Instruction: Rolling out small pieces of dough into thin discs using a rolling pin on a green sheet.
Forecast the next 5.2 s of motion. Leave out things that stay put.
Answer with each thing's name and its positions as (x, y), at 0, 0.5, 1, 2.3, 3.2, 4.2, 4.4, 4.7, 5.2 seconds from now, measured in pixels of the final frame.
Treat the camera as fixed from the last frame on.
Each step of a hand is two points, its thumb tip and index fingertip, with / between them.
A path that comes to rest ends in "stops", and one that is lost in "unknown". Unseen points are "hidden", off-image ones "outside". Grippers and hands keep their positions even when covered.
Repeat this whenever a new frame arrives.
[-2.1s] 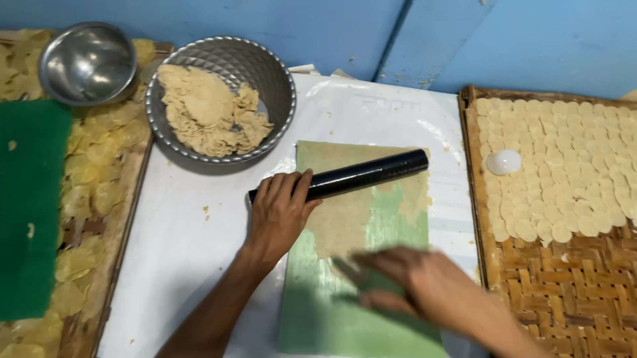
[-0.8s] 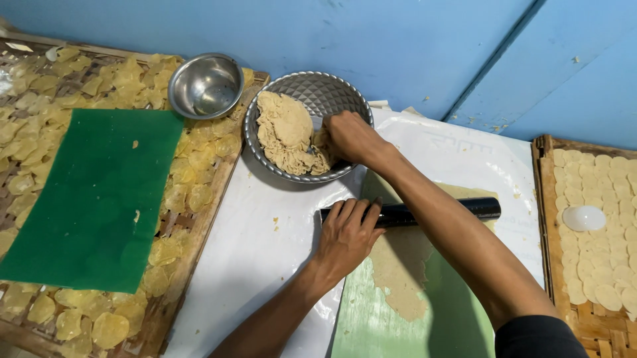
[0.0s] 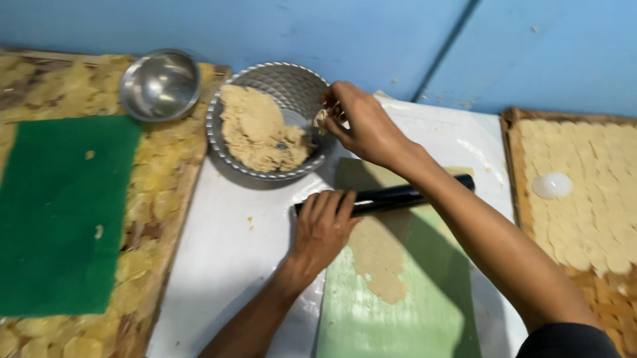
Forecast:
black rolling pin: (384, 198) (384, 188) (383, 189) (413, 211) (404, 203) (402, 218) (404, 210) (402, 226) (405, 204)
small pinch of dough: (322, 119) (468, 209) (450, 209) hidden (445, 230) stops
left hand: (364, 215)/(354, 191) (366, 210)/(348, 186) (364, 211)/(347, 188) (383, 221)/(400, 190) (402, 212)/(398, 178) (407, 221)/(399, 189) (407, 192)/(393, 163) (400, 241)/(394, 197) (405, 187)/(389, 154)
right hand: (325, 119)/(327, 105) (465, 217)/(464, 202) (446, 226)/(439, 211) (473, 259)/(472, 242) (450, 177)/(456, 157) (445, 187)/(446, 165) (446, 170)/(454, 149) (446, 212)/(455, 180) (444, 167)/(456, 145)

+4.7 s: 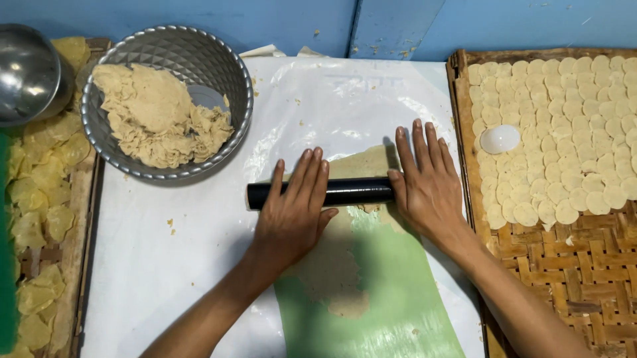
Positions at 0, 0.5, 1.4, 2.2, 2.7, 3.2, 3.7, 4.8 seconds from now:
black rolling pin: (343, 192) (347, 166) (342, 194) (351, 233) (359, 268) (342, 203) (335, 196) (349, 248)
left hand: (342, 209)/(328, 162) (340, 148)/(322, 110) (341, 153)/(321, 119) (351, 262)/(333, 217) (348, 311)/(339, 277) (333, 217)/(332, 186) (327, 176)/(304, 138) (345, 227)/(315, 178)
right hand: (390, 169)/(399, 131) (385, 118)/(400, 87) (390, 136)/(408, 111) (403, 238)/(410, 195) (418, 307)/(429, 265) (394, 168)/(400, 165) (362, 158)/(374, 121) (388, 221)/(394, 176)

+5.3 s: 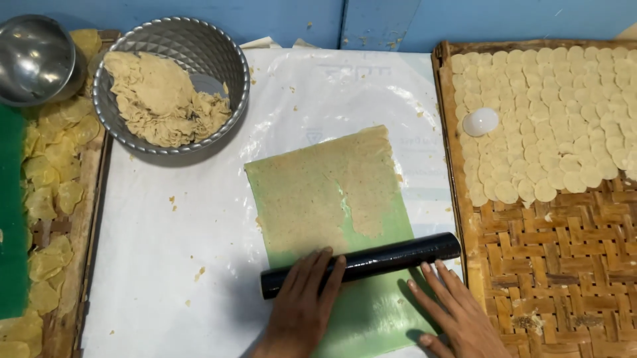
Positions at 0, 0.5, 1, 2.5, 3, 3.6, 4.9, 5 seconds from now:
black rolling pin: (360, 265) (346, 182) (345, 138) (359, 179) (365, 194) (366, 205) (321, 194) (318, 196)
thin dough scrap: hidden hidden hidden hidden (416, 182) (414, 192) (399, 153) (400, 154)
left hand: (323, 285)/(341, 260) (309, 197)/(322, 167) (325, 156)/(330, 126) (356, 226)/(356, 192) (350, 208)/(352, 189) (350, 213)/(354, 200) (294, 189)/(339, 211) (293, 189)/(337, 214)
right hand: (417, 337)/(411, 281) (418, 299)/(410, 247) (376, 86)/(383, 64) (411, 190)/(412, 153) (425, 204)/(432, 176) (419, 213)/(421, 190) (398, 154)/(408, 150) (399, 154)/(405, 150)

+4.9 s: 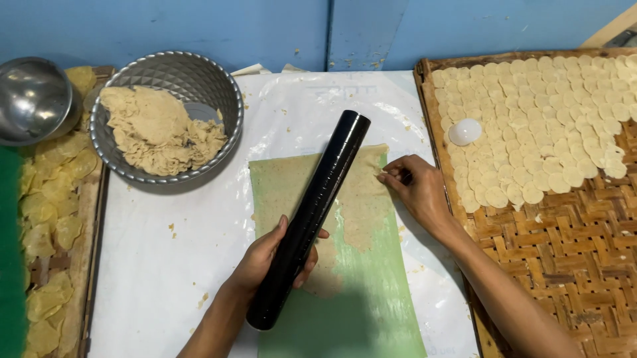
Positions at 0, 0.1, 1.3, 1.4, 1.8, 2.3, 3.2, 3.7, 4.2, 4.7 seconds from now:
black rolling pin: (309, 220) (306, 222) (302, 223) (300, 223) (274, 209) (261, 196) (261, 199) (265, 199) (268, 198) (258, 197)
left hand: (283, 217)/(328, 235) (281, 217)/(326, 238) (276, 218)/(309, 261) (273, 217)/(305, 259) (254, 205)/(293, 224) (239, 194)/(283, 203) (240, 197)/(285, 201) (245, 196)/(290, 201) (247, 195)/(293, 202) (237, 193)/(283, 200)
right hand: (380, 176)/(389, 172) (381, 177)/(386, 172) (395, 187)/(387, 181) (399, 193)/(387, 181) (262, 163)/(254, 148) (204, 126)/(208, 126) (222, 117)/(216, 109) (212, 127)/(222, 127) (197, 136)/(200, 132) (220, 126)/(227, 133)

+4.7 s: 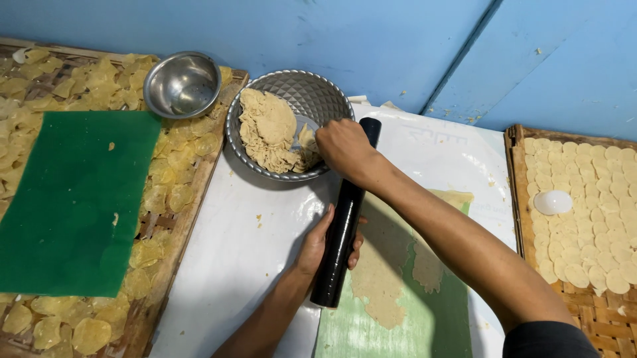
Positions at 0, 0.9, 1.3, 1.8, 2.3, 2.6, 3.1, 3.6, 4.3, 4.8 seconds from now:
black rolling pin: (346, 213) (342, 214) (356, 218) (361, 220) (373, 225) (418, 219) (430, 217) (420, 218) (421, 190) (418, 212)
small pinch of dough: (309, 140) (374, 144) (476, 223) (469, 217) (469, 217) (476, 219) hidden hidden (468, 232) (468, 232)
left hand: (330, 205)/(367, 222) (327, 210)/(363, 223) (341, 212)/(374, 230) (345, 215)/(378, 233) (358, 222)/(384, 241) (405, 247)/(390, 231) (421, 227)/(428, 202) (425, 230)/(425, 198) (435, 206)/(422, 177) (423, 230)/(423, 200)
right hand: (326, 145)/(329, 152) (370, 147)/(370, 134) (481, 224)/(483, 215) (467, 239)/(462, 217) (463, 240)/(461, 219) (465, 241)/(468, 219) (502, 215)/(500, 198) (462, 230)/(473, 199) (490, 162)/(487, 151) (489, 213)/(489, 190)

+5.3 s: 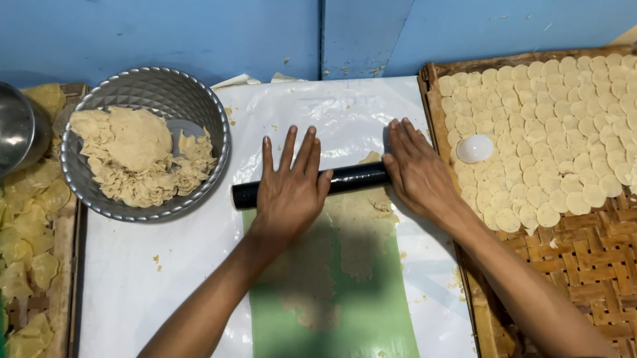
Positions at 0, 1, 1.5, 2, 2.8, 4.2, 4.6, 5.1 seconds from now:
black rolling pin: (330, 181) (328, 131) (323, 131) (323, 132) (338, 143) (335, 218) (341, 231) (341, 224)
thin dough scrap: hidden (369, 131) (357, 129) (342, 223) (333, 218) hidden hidden hidden
left hand: (333, 170)/(318, 143) (321, 113)/(309, 124) (316, 106)/(305, 126) (316, 107)/(305, 126) (337, 167)/(322, 135) (337, 252)/(325, 206) (335, 280)/(334, 241) (320, 201)/(297, 171)
right hand: (383, 158)/(390, 130) (391, 123)/(386, 108) (375, 141)/(364, 132) (351, 225)/(345, 215) (444, 164)/(434, 158) (388, 210)/(392, 168) (404, 239)/(406, 198) (383, 169)/(385, 140)

